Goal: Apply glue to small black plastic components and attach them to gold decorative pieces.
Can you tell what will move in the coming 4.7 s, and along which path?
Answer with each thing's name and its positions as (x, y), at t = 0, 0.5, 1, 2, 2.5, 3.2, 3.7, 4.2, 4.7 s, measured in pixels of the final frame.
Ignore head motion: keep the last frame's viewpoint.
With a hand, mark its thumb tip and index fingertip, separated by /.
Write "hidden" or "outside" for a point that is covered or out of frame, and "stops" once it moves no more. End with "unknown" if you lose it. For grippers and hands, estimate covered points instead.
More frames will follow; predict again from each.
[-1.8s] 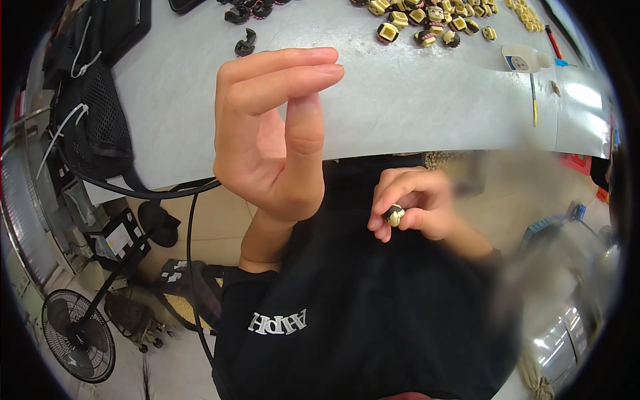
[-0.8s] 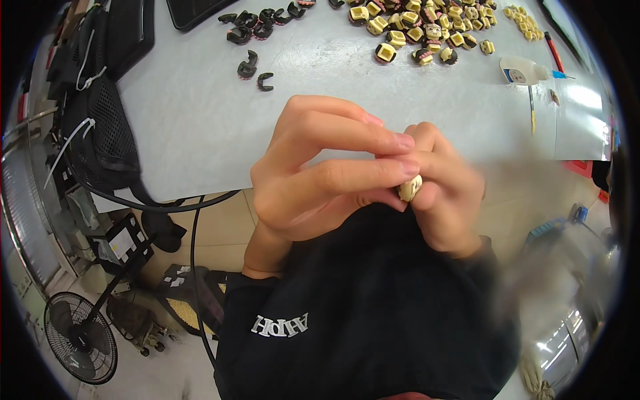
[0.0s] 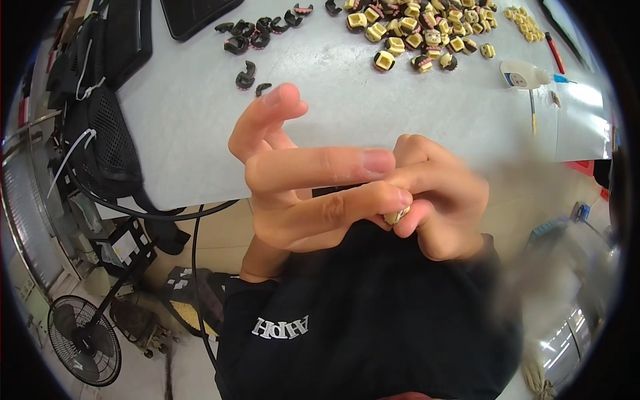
black C-shaped plastic component: (263, 89) hidden hidden (358, 44) (337, 89) hidden hidden hidden (400, 101)
glue bottle with blue nozzle: (524, 75) (524, 75) (521, 76) (515, 77) (513, 77) (524, 80) (529, 82) (533, 84) (510, 88)
left hand: (394, 197)/(384, 204) (342, 126)/(334, 82) (276, 104)/(265, 78) (340, 76)/(343, 48) (350, 91)/(344, 83) (327, 92)/(338, 74) (235, 32)/(250, 3) (304, 36)/(306, 13) (400, 127)/(393, 80)
right hand: (382, 226)/(375, 189) (474, 30)/outside (552, 123)/(568, 118) (520, 76)/(527, 62) (517, 79)/(526, 66) (524, 81)/(532, 64) (515, 84)/(524, 65) (526, 87)/(534, 70) (524, 118)/(508, 61)

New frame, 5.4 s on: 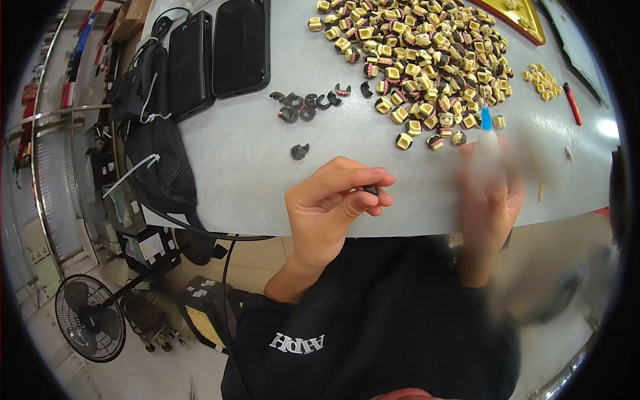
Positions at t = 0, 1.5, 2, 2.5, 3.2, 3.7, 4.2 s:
black C-shaped plastic component: (370, 190) (381, 187) (398, 202) (398, 201) (396, 201) (400, 200) (400, 198)
glue bottle with blue nozzle: (487, 155) (494, 178) (482, 185) (476, 184) (480, 186) (481, 185) (487, 184)
left hand: (371, 200)/(376, 171) (385, 204)/(384, 172) (404, 216)/(396, 154) (400, 212)/(398, 156) (399, 211)/(395, 157) (405, 218)/(389, 149) (407, 218)/(388, 146)
right hand: (497, 171)/(487, 135) (539, 189)/(508, 141) (528, 188)/(494, 144) (522, 192)/(490, 149) (527, 191)/(496, 149) (528, 195)/(498, 148) (533, 196)/(507, 149)

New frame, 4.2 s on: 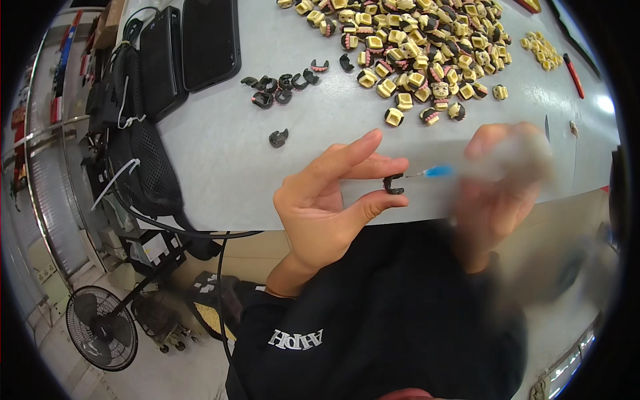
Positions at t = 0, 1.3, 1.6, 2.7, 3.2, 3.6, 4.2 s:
black C-shaped plastic component: (392, 184) (369, 173) (370, 178) (379, 190) (388, 192) (383, 191) (392, 208)
glue bottle with blue nozzle: (492, 165) (533, 127) stops
cream-gold decorative piece: hidden hidden hidden (403, 199) (405, 190) (397, 190) (400, 214)
left hand: (402, 206)/(373, 126) (378, 187)/(349, 132) (377, 191)/(356, 143) (388, 203)/(374, 158) (395, 204)/(384, 169) (394, 204)/(384, 170) (391, 211)/(395, 201)
right hand: (545, 178)/(511, 123) (562, 89)/(566, 78) (546, 65)/(549, 58) (403, 203)/(415, 192) (406, 196)/(415, 185) (408, 198)/(412, 191) (408, 226)/(393, 183)

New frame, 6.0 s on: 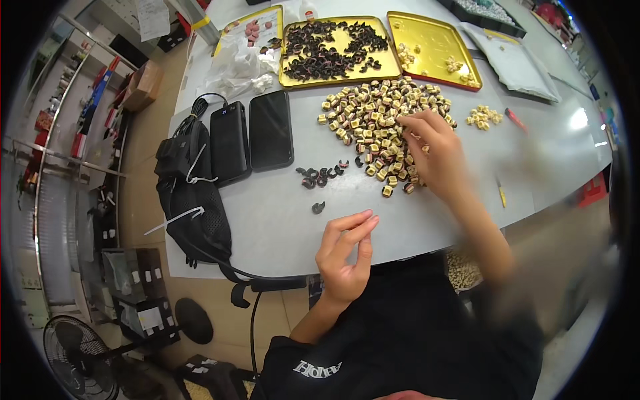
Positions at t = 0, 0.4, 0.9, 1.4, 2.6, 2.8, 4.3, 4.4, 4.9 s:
crumpled white tissue: (262, 82) (262, 82) (266, 72) (352, 196) (377, 196) (376, 191) (370, 198) (366, 198) (358, 203)
left hand: (368, 231)/(376, 218) (356, 229)/(360, 214) (368, 230)/(372, 214) (347, 210)/(333, 182) (374, 214)/(372, 209) (373, 216)/(379, 210) (371, 210)/(359, 177) (372, 211)/(355, 181) (354, 204)/(336, 192)
right hand: (417, 137)/(412, 119) (301, 93)/(297, 86) (271, 76)/(271, 68) (367, 199)/(361, 188) (394, 215)/(399, 181) (387, 205)/(395, 172) (393, 200)/(387, 181) (389, 204)/(384, 188) (389, 214)/(394, 201)

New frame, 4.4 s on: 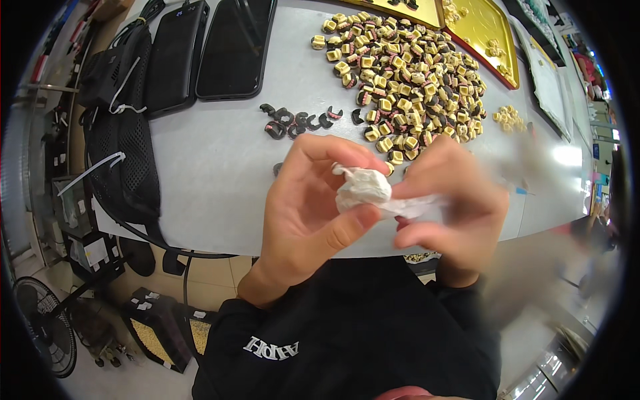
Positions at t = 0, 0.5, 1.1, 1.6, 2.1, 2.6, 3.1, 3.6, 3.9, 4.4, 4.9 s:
crumpled white tissue: (372, 194) (355, 200) (359, 203) (359, 331) hidden hidden hidden hidden hidden (393, 385) outside
left hand: (378, 219)/(359, 158) (354, 204)/(325, 169) (345, 192)/(315, 147) (332, 311)/(386, 292) (337, 378)/(389, 364) (339, 368)/(397, 348) (336, 367)/(405, 339) (341, 393)/(423, 363) (323, 397)/(409, 374) outside/(409, 394) unknown
right hand: (404, 211)/(407, 188) (400, 229)/(416, 215) (399, 221)/(413, 192) (437, 221)/(432, 208) (431, 235)/(422, 217) (482, 240)/(470, 225) (528, 259)/(519, 242) (556, 286)/(550, 270) (550, 236)/(539, 207) (531, 248)/(529, 245) (450, 165)/(451, 155)

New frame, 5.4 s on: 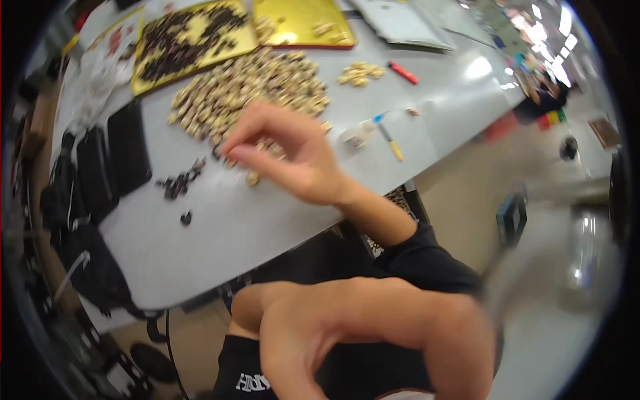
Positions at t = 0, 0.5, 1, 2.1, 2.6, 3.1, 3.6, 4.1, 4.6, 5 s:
crumpled white tissue: (408, 395) (314, 381) hidden (303, 364) hidden hidden hidden hidden hidden hidden
left hand: outside outside/(350, 371) unknown
right hand: (239, 160)/(229, 156) (242, 173)/(230, 166) (235, 176)/(228, 166) (243, 180)/(233, 172) (244, 180)/(234, 171) (244, 179)/(235, 173) stops

